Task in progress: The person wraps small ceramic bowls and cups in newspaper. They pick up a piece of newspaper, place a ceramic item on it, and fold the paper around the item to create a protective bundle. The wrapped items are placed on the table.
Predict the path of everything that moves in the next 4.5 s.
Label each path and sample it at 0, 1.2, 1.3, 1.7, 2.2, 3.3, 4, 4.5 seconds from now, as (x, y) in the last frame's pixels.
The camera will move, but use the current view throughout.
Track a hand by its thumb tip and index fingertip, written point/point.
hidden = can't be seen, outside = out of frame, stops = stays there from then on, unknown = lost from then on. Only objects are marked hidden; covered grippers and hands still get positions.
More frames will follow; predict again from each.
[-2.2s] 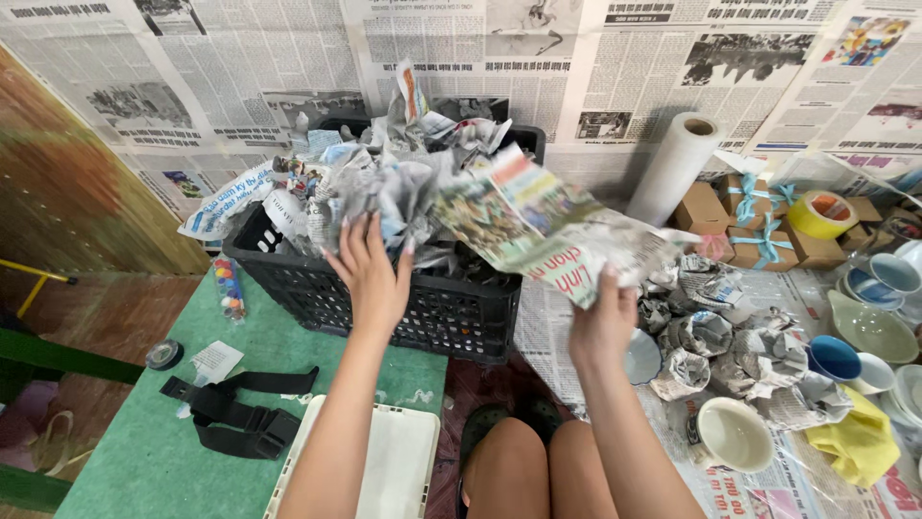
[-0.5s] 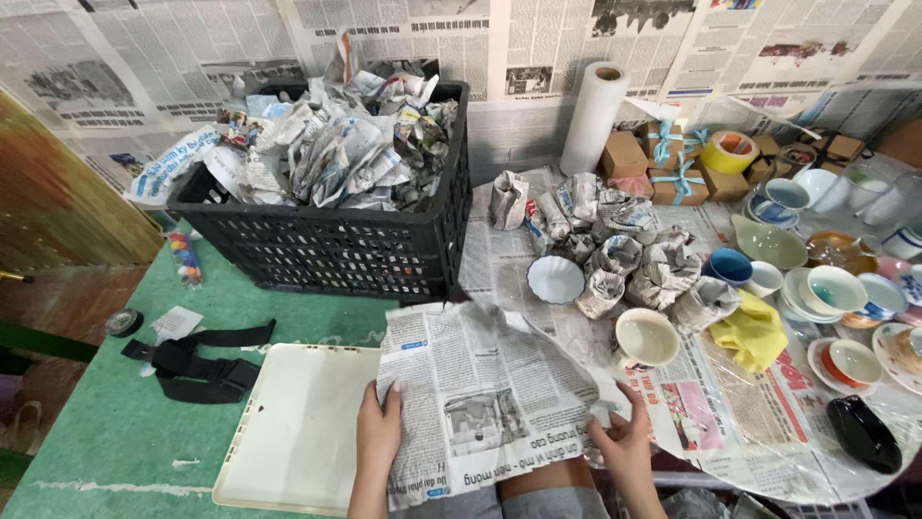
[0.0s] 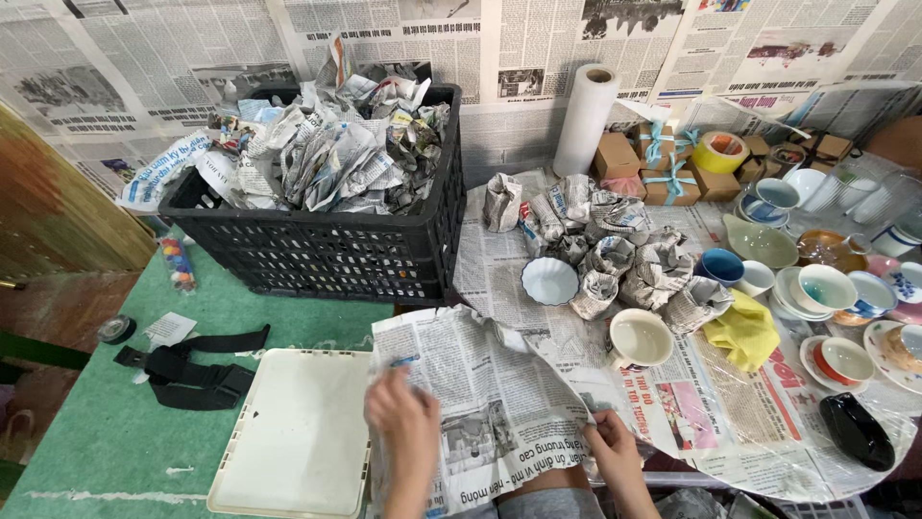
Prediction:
newspaper sheet with green colour photo: (483, 404) (468, 401) (469, 401) (464, 400) (458, 401) (433, 414) (427, 440) (451, 417)
pale blue scalloped bowl: (549, 280) (549, 280) (549, 280) (549, 280) (549, 280) (506, 345) (460, 398) (487, 370)
left hand: (432, 396)/(400, 365) (538, 384)/(523, 343) (538, 385)/(535, 342) (537, 385)/(526, 345) (560, 406)/(526, 349) (535, 399)/(522, 377) (379, 386)/(370, 376) (409, 347)/(404, 338)
right hand: (587, 428)/(587, 426) (595, 405)/(602, 389) (624, 385)/(631, 382) (648, 363)/(680, 373) (566, 314)/(565, 311) (526, 357)/(522, 362) (486, 386)/(496, 398) (511, 363)/(518, 374)

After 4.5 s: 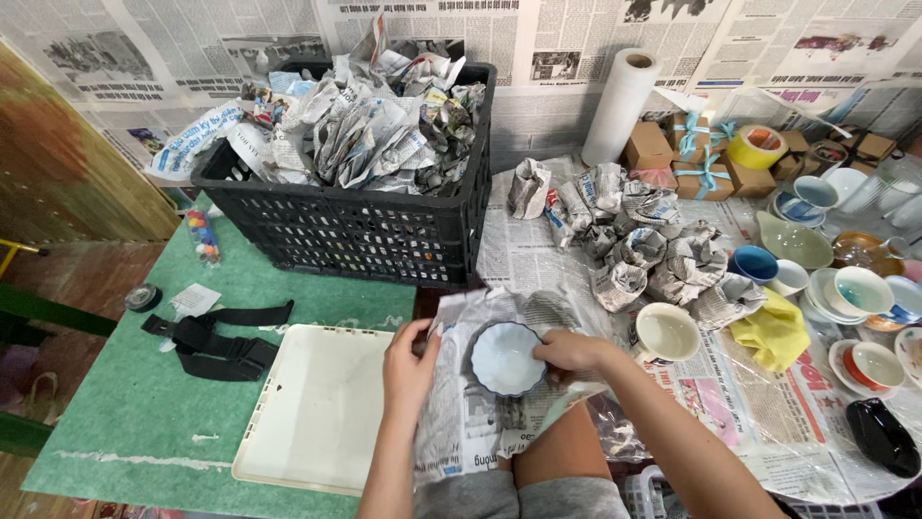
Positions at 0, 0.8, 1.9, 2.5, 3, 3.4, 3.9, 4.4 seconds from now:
newspaper sheet with green colour photo: (475, 404) (518, 369) (515, 388) (506, 393) (526, 384) (512, 382) (502, 387) (500, 382)
left hand: (436, 332)/(431, 323) (519, 385)/(517, 373) (507, 374)/(506, 360) (484, 340)/(481, 330) (499, 358)/(517, 348) (501, 355)/(513, 352) (497, 361)/(500, 348) (496, 348)/(495, 341)
right hand: (534, 354)/(540, 366) (533, 345)/(541, 345) (522, 364)/(516, 333) (519, 370)/(509, 352) (581, 381)/(580, 356) (547, 348)/(537, 343) (525, 373)/(510, 358) (532, 416)/(511, 362)

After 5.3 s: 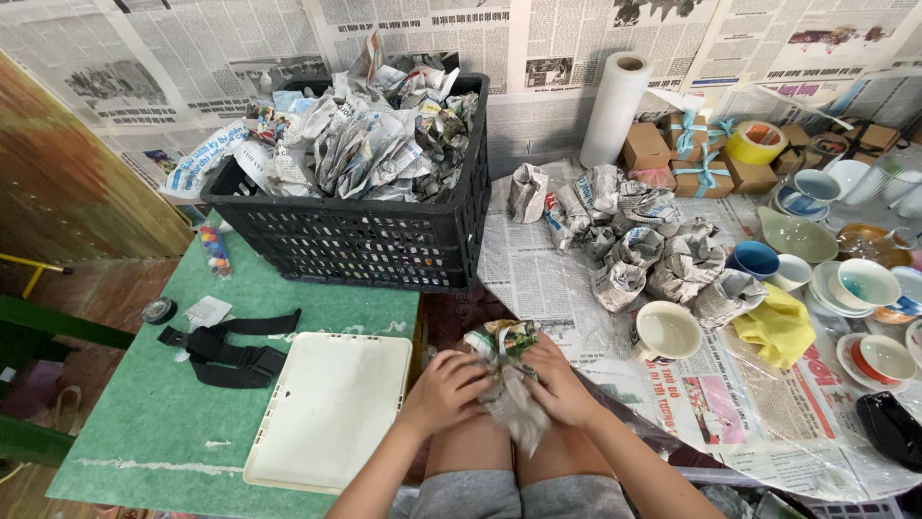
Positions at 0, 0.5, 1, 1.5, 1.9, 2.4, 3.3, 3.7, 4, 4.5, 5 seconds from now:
newspaper sheet with green colour photo: (507, 375) (515, 360) (503, 365) (509, 365) (503, 356) (505, 353) (506, 351) (505, 375) (518, 359) (523, 389) (523, 382)
left hand: (485, 411)/(492, 378) (509, 381)/(494, 377) (515, 402)/(496, 372) (504, 385)/(495, 375) (501, 372)/(489, 349) (499, 368)/(497, 361) (489, 340)/(486, 327) (487, 345)/(499, 336) (455, 329)/(470, 321) (483, 360)/(495, 352) (491, 333)/(506, 340)
right hand: (522, 381)/(518, 370) (529, 387)/(537, 348) (513, 391)/(505, 368) (523, 394)/(528, 351) (513, 387)/(507, 364) (510, 414)/(513, 362) (484, 399)/(499, 365) (501, 392)/(513, 385) (557, 326)/(535, 339) (577, 344)/(527, 355) (553, 332)/(524, 344)

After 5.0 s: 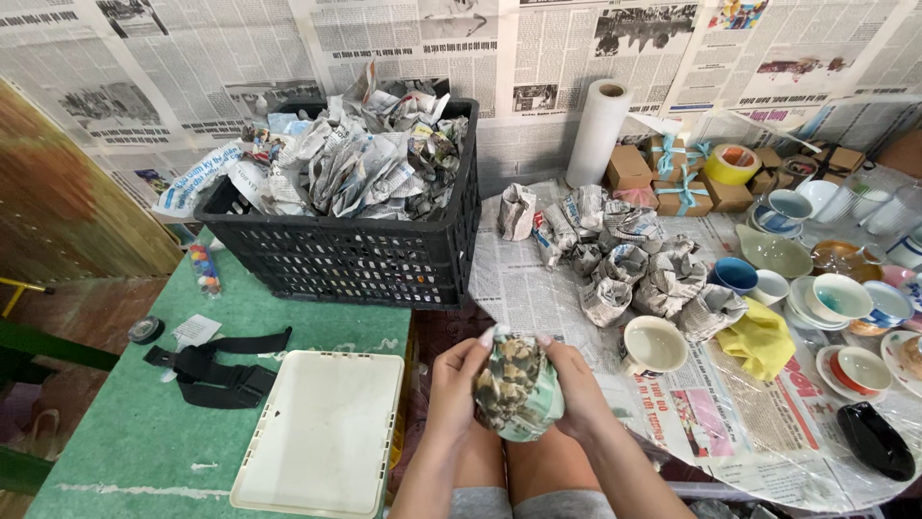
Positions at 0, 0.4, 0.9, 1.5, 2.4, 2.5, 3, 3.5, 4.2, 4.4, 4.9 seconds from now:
newspaper sheet with green colour photo: (516, 386) (510, 370) (517, 385) (502, 362) (549, 399) (558, 390) (533, 384) (519, 407) (555, 364) (563, 355) (573, 327)
left hand: (484, 338)/(498, 345) (449, 349)/(473, 343) (477, 341)/(487, 357) (447, 358)/(464, 340) (478, 361)/(510, 328) (472, 333)/(529, 322) (513, 359)/(525, 345) (513, 389)/(514, 366) (566, 369)/(562, 344) (568, 357)/(563, 344) (574, 330)/(566, 323)
right hand: (544, 336)/(517, 349) (561, 343)/(531, 327) (569, 336)/(523, 349) (558, 329)/(527, 327) (635, 388)/(607, 394) (636, 454)/(614, 404) (556, 390)/(565, 349) (536, 385)/(522, 367) (577, 348)/(575, 328) (584, 339)/(585, 319) (656, 348)/(677, 348)

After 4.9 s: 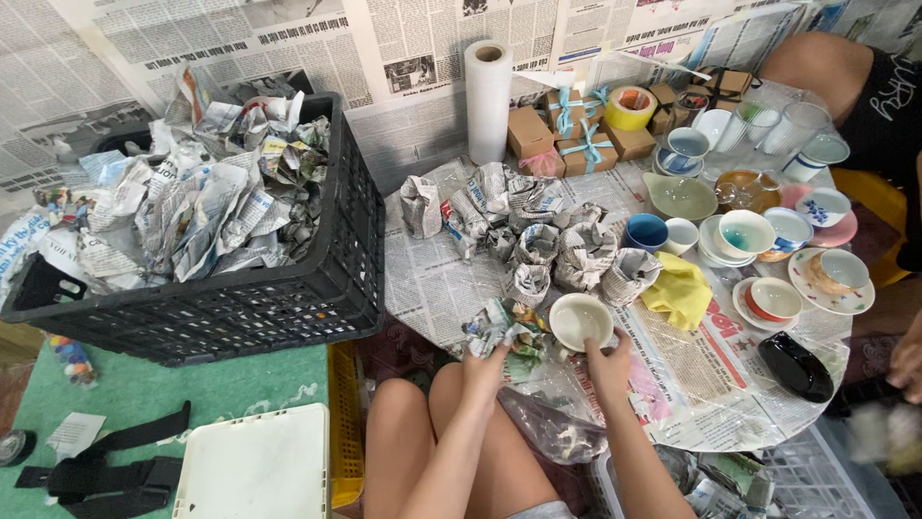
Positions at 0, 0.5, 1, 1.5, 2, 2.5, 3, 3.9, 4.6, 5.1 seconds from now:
newspaper sheet with green colour photo: (504, 337) (498, 329) (470, 324) (492, 319) (536, 316) (544, 321) (557, 323) (552, 316) (548, 325) (548, 325)
wide cream ceramic cup: (581, 323) (640, 343) (637, 342) (637, 342) (637, 342) (637, 342) (637, 342) (637, 342) (626, 347) (468, 322)
small newspaper-wrapped cup: (527, 284) (527, 284) (531, 284) (553, 307) (557, 307) (556, 306) (562, 308) (553, 296) stops
left hand: (506, 342)/(497, 333) (500, 341)/(484, 336) (474, 334)/(452, 334) (498, 324)/(474, 325) (532, 316)/(540, 318) (532, 307)/(511, 302) (539, 306)/(519, 296) (537, 302)/(510, 286) (482, 331)/(486, 319) (455, 332)/(463, 321)
right hand: (593, 337)/(614, 330) (663, 356)/(703, 345) (511, 295)/(557, 278) (533, 316)/(561, 299) (543, 326)/(571, 294) (569, 321)/(575, 301) (589, 303)/(596, 294) (579, 295)/(596, 289) (599, 356)/(664, 332) (487, 362)/(515, 307)

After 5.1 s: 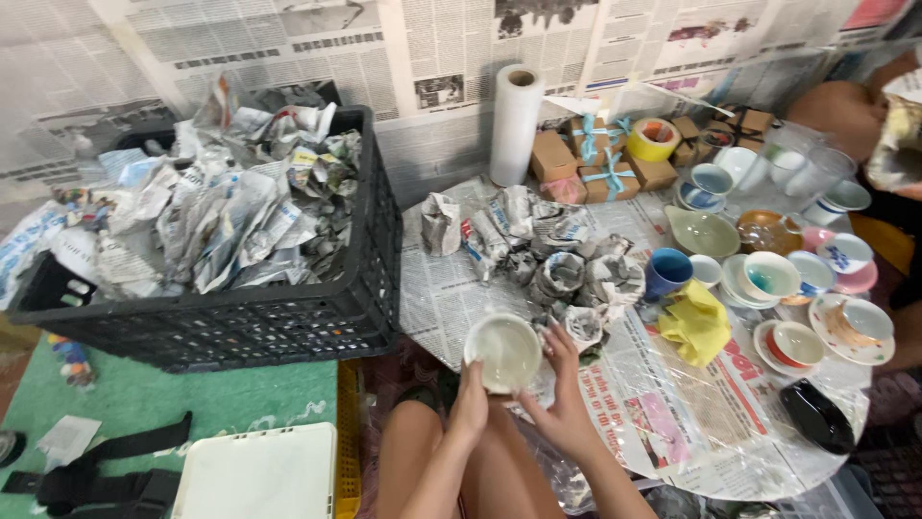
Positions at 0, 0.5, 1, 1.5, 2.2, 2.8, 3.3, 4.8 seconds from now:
wide cream ceramic cup: (503, 353) (494, 328) (479, 327) stops
crumpled newspaper sheet with blue text box: (245, 226) (245, 226) (245, 226) (220, 190) (292, 250) (450, 256) (463, 325) (452, 365)
small blue and white newspaper scrap: hidden hidden hidden hidden (144, 317) (108, 298) stops
newspaper piece with blue headline: hidden hidden hidden hidden (345, 192) (415, 187) (443, 228) (329, 205)
left hand: (478, 358)/(485, 345) (483, 346)/(462, 344) (316, 300)/(310, 280) (223, 231)/(222, 228) (236, 293)/(245, 286) (180, 292)/(202, 286) (343, 299)/(315, 255) (288, 245)/(276, 225)
right hand: (516, 394)/(549, 339) (515, 346)/(517, 339) (515, 345)/(530, 343) (426, 304)/(434, 282) (357, 248)/(353, 254) (492, 257)/(478, 244) (506, 306)/(507, 287) (527, 342)/(527, 334)

